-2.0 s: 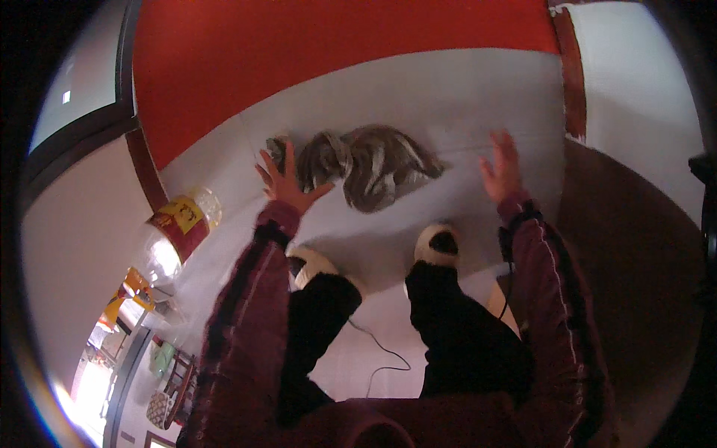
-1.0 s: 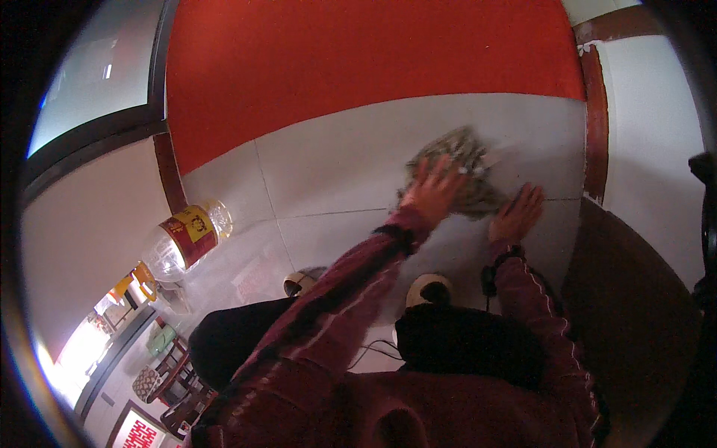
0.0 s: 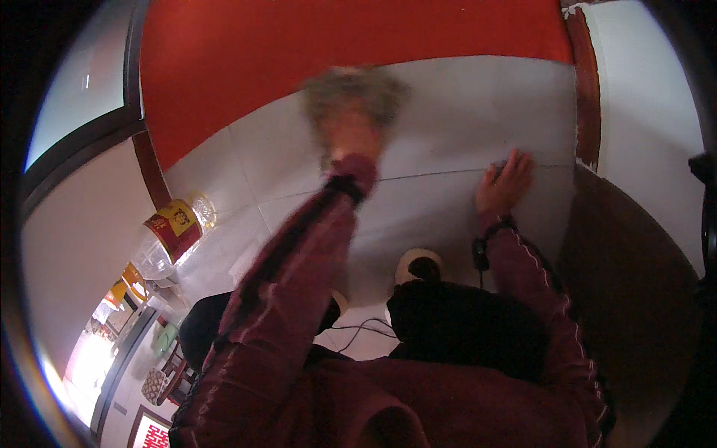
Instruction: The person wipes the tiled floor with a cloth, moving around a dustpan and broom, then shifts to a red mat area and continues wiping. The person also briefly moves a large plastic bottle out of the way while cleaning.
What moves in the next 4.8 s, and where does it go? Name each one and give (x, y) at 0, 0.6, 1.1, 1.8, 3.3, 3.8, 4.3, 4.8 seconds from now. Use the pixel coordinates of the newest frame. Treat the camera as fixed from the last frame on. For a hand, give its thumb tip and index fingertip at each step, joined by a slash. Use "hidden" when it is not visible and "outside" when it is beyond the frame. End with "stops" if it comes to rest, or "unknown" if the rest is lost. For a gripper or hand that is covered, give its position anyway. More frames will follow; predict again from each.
gray cleaning cloth: (354, 101) (403, 140) (264, 162) (284, 119) (310, 152) (457, 116) (475, 170) (539, 154)
left hand: (365, 128)/(356, 105) (408, 164)/(408, 138) (275, 158)/(260, 151) (297, 128)/(274, 114) (323, 198)/(308, 160) (345, 219)/(317, 156) (342, 228)/(312, 159) (343, 229)/(311, 162)
right hand: (491, 167)/(517, 152) (491, 167)/(515, 151) (492, 167)/(514, 151) (431, 168)/(437, 137) (351, 179)/(336, 172) (416, 128)/(431, 86) (429, 179)/(432, 154) (527, 156)/(555, 151)

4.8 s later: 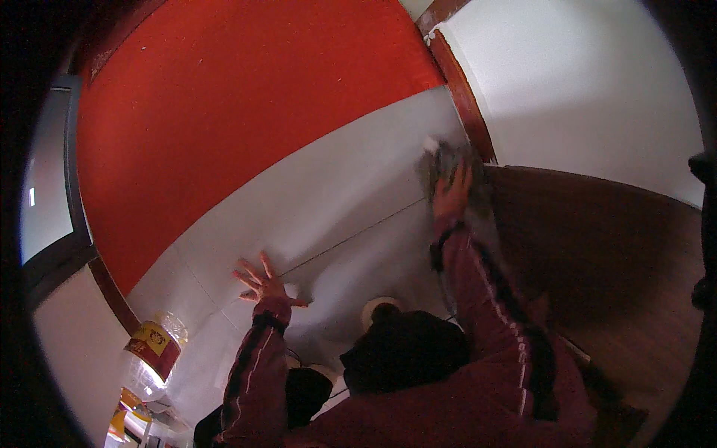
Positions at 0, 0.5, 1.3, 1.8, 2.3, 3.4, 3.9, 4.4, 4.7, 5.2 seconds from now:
gray cleaning cloth: (450, 170) (410, 132) (448, 180) (449, 164) (380, 205) (381, 195) (430, 182) (361, 228) (369, 233) (369, 233)
left hand: (308, 306)/(258, 254) (307, 307)/(260, 254) (303, 301)/(256, 250) (301, 303)/(260, 249) (295, 304)/(252, 255) (288, 304)/(249, 253) stops
right hand: (441, 177)/(464, 160) (410, 142)/(411, 122) (431, 192)/(439, 173) (439, 175)/(443, 162) (390, 235)/(378, 221) (376, 242)/(375, 225) (401, 200)/(406, 186) (380, 250)/(376, 239) (406, 174)/(416, 183) (405, 172)/(419, 179)

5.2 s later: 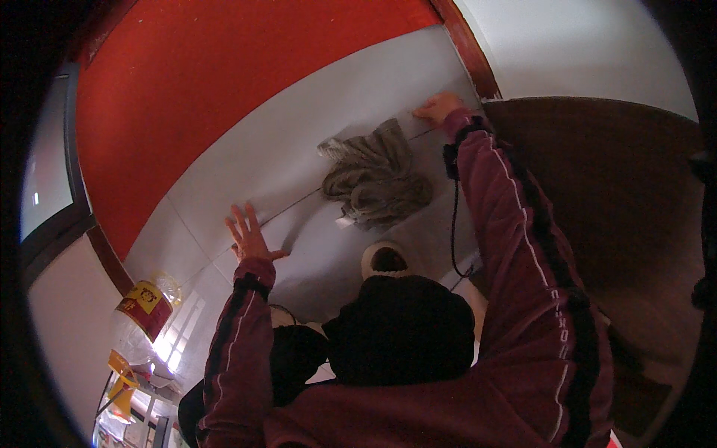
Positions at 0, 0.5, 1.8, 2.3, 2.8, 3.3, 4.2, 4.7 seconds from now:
gray cleaning cloth: (374, 176) (374, 176) (374, 176) (374, 176) (367, 169) (385, 72) (284, 262) (233, 123)
right hand: (412, 111)/(427, 120) (411, 108)/(427, 115) (413, 114)/(427, 115) (406, 114)/(421, 113) (379, 205)/(359, 189) (368, 86)/(371, 69) (282, 271)/(264, 276) (233, 137)/(212, 129)

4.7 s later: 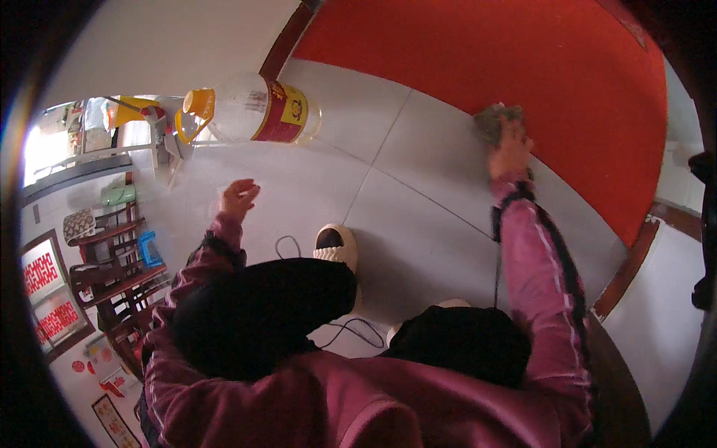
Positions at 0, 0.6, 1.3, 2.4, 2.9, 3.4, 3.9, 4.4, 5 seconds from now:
gray cleaning cloth: (500, 125) (451, 172) (450, 172) (453, 177) (454, 163) (386, 165) (341, 150) (336, 137) (330, 136)
large plastic oil bottle: (260, 110) (259, 108) (215, 132) (201, 131) (195, 135) stops
left hand: (252, 188)/(248, 180) (191, 116)/(182, 107) (152, 165)/(167, 156) (157, 147)/(169, 154) (173, 173)/(180, 175) (309, 205)/(274, 165) (319, 206)/(280, 171) (295, 214)/(283, 196) (282, 220)/(281, 213)
right hand: (502, 140)/(500, 116) (447, 201)/(424, 179) (445, 200)/(424, 175) (455, 204)/(435, 165) (455, 163)/(454, 134) (390, 159)/(383, 133) (335, 143)/(322, 130) (317, 131)/(304, 127) (312, 131)/(302, 128)

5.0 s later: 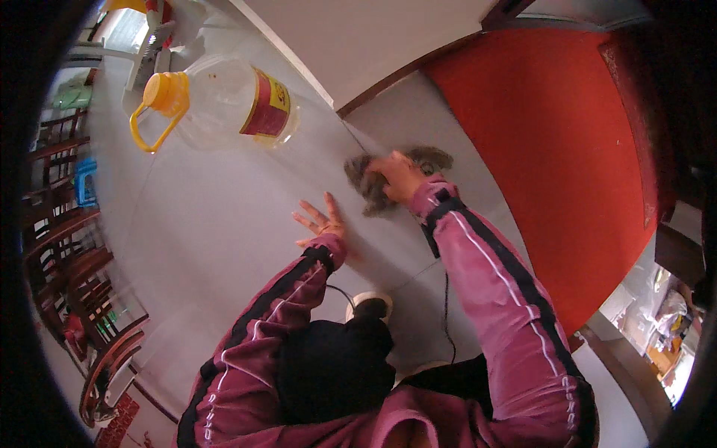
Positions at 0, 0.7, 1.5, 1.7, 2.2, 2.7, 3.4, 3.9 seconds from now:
gray cleaning cloth: (390, 176) (421, 216) (464, 176) (458, 209) (484, 210) (470, 190) (409, 258) (294, 165)
left hand: (298, 247)/(294, 232) (295, 248)/(293, 222) (352, 246)/(319, 185) (349, 242)/(316, 183) (340, 249)/(326, 206) (335, 274)/(336, 251) (423, 261)/(402, 215) (307, 181)/(276, 152)
right hand: (392, 178)/(378, 163) (413, 220)/(400, 209) (472, 187)/(458, 172) (456, 221)/(443, 206) (481, 225)/(483, 204) (468, 189)/(474, 164) (432, 257)/(433, 225) (493, 262)/(496, 245)

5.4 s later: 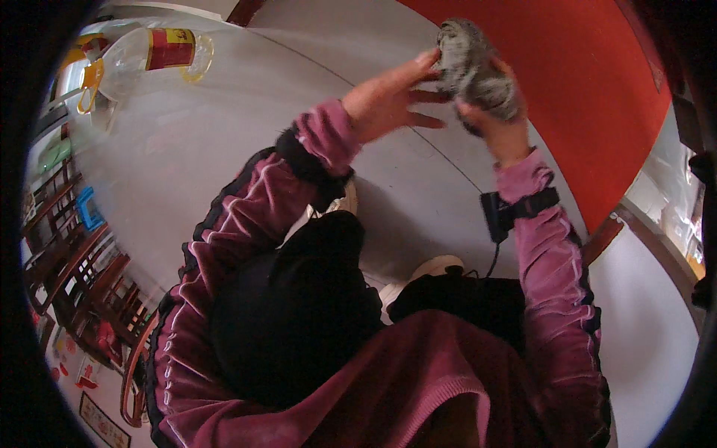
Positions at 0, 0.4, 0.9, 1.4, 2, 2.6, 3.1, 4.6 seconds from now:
gray cleaning cloth: (475, 72) (421, 117) (441, 146) (450, 180) (449, 114) (425, 130) (440, 131) (534, 184)
left hand: (414, 61)/(435, 60) (341, 148)/(347, 135) (347, 166)/(355, 148) (357, 139)/(376, 110) (343, 166)/(366, 152) (354, 169)/(361, 161) (376, 153)/(393, 131) (265, 163)/(262, 167)
right hand: (452, 107)/(479, 54) (430, 140)/(423, 117) (445, 165)/(448, 140) (459, 209)/(449, 187) (451, 138)/(445, 110) (446, 154)/(431, 136) (452, 157)/(445, 135) (540, 212)/(541, 178)

